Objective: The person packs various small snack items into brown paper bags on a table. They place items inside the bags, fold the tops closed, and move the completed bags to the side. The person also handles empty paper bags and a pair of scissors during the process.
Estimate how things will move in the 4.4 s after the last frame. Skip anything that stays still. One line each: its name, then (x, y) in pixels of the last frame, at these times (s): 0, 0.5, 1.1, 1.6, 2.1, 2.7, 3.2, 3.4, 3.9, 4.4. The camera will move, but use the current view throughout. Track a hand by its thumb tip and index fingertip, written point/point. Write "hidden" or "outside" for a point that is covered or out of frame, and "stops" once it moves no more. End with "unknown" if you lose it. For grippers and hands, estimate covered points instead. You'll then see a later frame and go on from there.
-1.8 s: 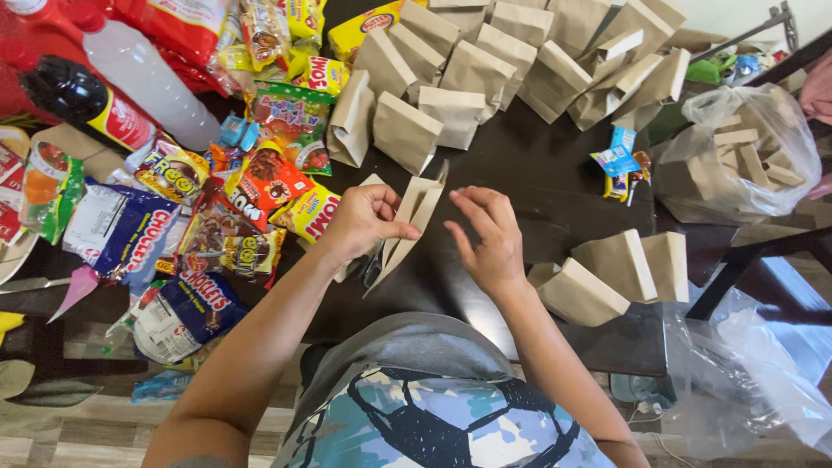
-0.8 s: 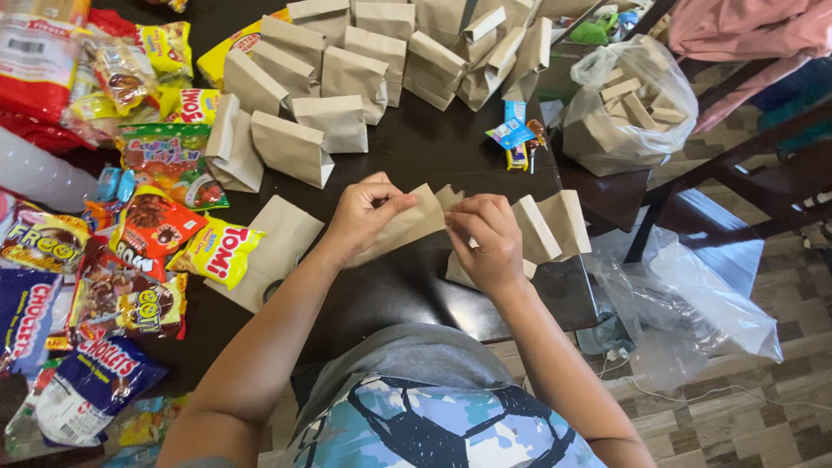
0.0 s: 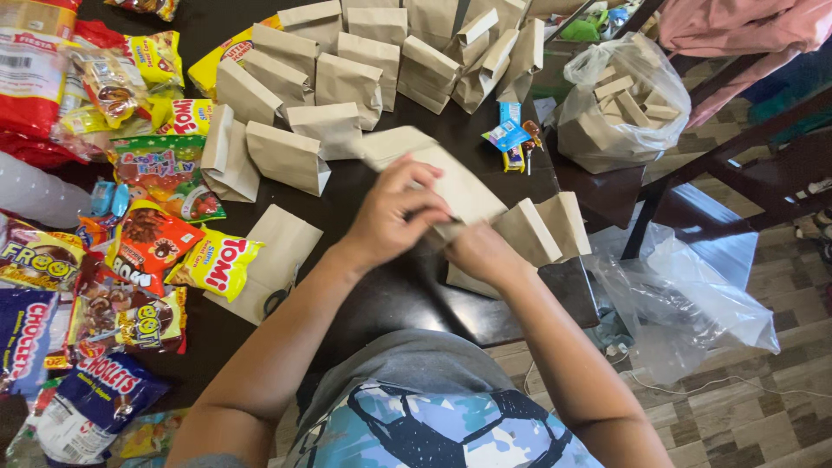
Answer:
brown paper bag: (435, 179) (439, 215) (450, 191) (439, 178) (424, 187) (312, 231) (286, 221) (297, 216) (308, 224) (309, 229)
light blue snack packet: (510, 113) (510, 113) (510, 113) (510, 113) (492, 140) (373, 191) (371, 218) stops
blue printed snack packet: (506, 135) (506, 135) (506, 135) (506, 135) (476, 157) (450, 179) (420, 203) (404, 186) (287, 212) (290, 220)
small yellow snack packet: (514, 159) (514, 159) (514, 159) (514, 159) hidden hidden (378, 244) (368, 266) stops
small purple wrapped candy: (528, 156) (528, 156) (528, 156) hidden hidden hidden (399, 230) (387, 283) stops
left hand: (446, 219)/(442, 211) (455, 237)/(448, 206) (379, 123)/(421, 126) (377, 159)/(407, 142) (359, 174)/(390, 154) (233, 234)/(264, 205) (200, 228)/(245, 199) (216, 229)/(256, 199) (248, 235)/(294, 211) (250, 226)/(286, 212)
right hand: (443, 236)/(446, 233) (407, 179)/(438, 168) (437, 188)/(445, 180) (515, 139)/(544, 101) (476, 167)/(483, 145) (374, 229)/(366, 214) (415, 206)/(416, 198) (404, 193)/(401, 173) (298, 225)/(282, 191) (316, 222)/(314, 193)

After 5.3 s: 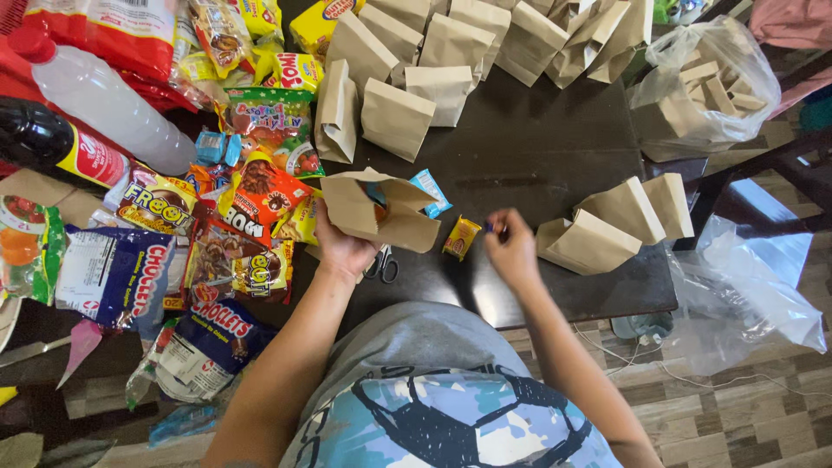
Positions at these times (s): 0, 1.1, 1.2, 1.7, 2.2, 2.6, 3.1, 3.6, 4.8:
brown paper bag: (378, 211) (367, 207) (365, 204) (375, 195) (414, 210) (458, 240) (457, 229) (460, 217) (462, 221)
light blue snack packet: (430, 192) (430, 192) (430, 189) (464, 167) (450, 214) (440, 246) (440, 242) hidden hidden
small yellow snack packet: (462, 238) (457, 205) (445, 178) (491, 156) (466, 199) (449, 229) (451, 226) (438, 217) hidden
left hand: (316, 199)/(358, 184) (318, 195)/(353, 178) (317, 196)/(359, 178) (305, 205)/(350, 184) (359, 208)/(404, 195) (408, 212)/(450, 231) (436, 254)/(429, 177) (444, 245)/(426, 191) (446, 198)/(446, 194)
right hand: (486, 233)/(489, 221) (454, 216)/(466, 190) (443, 195)/(452, 168) (492, 178)/(484, 160) (451, 221)/(460, 178) (471, 243)/(502, 178) (460, 258)/(487, 207) (453, 247)/(469, 213) (497, 210)/(501, 207)

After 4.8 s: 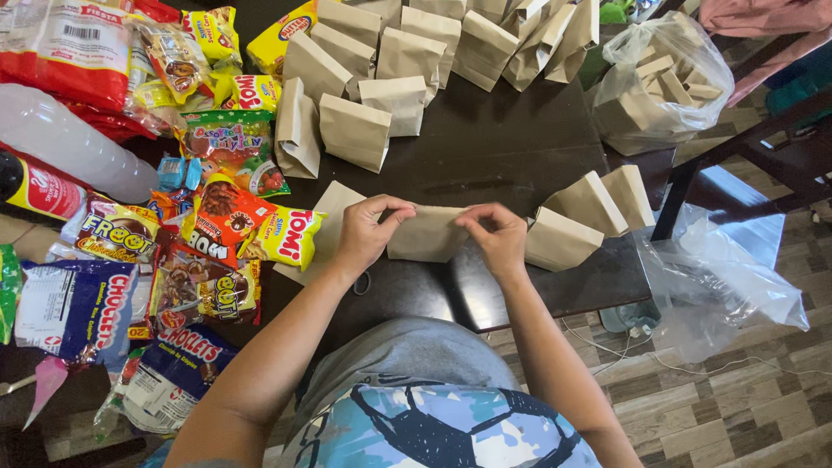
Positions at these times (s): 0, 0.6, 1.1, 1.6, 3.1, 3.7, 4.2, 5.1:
brown paper bag: (428, 233) (450, 237) (441, 249) (438, 251) (434, 250) (445, 252) (448, 255) (436, 258)
left hand: (409, 212)/(409, 208) (451, 239)/(458, 210) (440, 236)/(436, 226) (428, 233)/(434, 221) (417, 228)/(419, 219) (440, 252)/(434, 240) (433, 246)/(437, 238) (423, 238)/(435, 225)
right hand: (461, 220)/(465, 217) (469, 207)/(475, 199) (463, 235)/(466, 229) (463, 221)/(459, 217) (471, 232)/(472, 228) (448, 256)/(450, 242) (451, 252)/(450, 242) (461, 232)/(458, 230)

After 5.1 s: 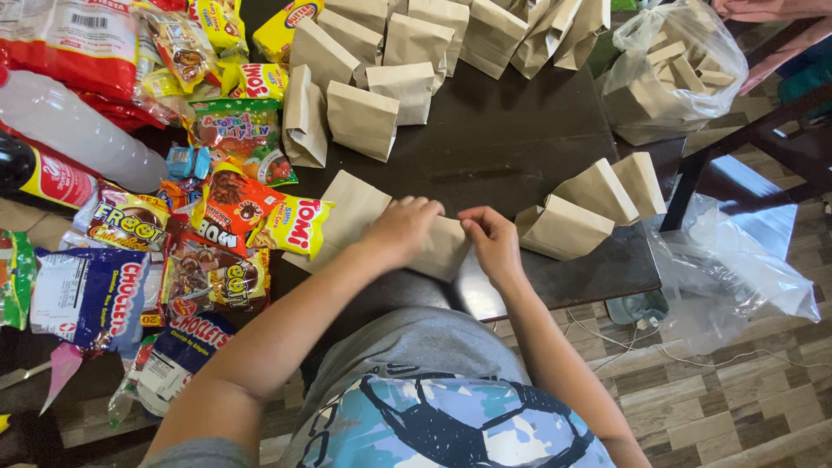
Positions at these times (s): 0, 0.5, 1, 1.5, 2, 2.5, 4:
brown paper bag: (439, 247) (442, 246) (439, 251) (431, 255) (407, 246) (410, 222) (484, 62)
left hand: (426, 227)/(437, 214) (445, 250)/(440, 227) (440, 248)/(427, 241) (419, 240)/(414, 237) (385, 217)/(382, 214) (406, 181)/(406, 171) (365, 220)/(322, 184)
right hand: (465, 221)/(461, 218) (453, 248)/(450, 229) (456, 250)/(454, 237) (453, 243)/(464, 236) (444, 222)/(446, 218) (441, 234)/(450, 233) (392, 232)/(392, 227)

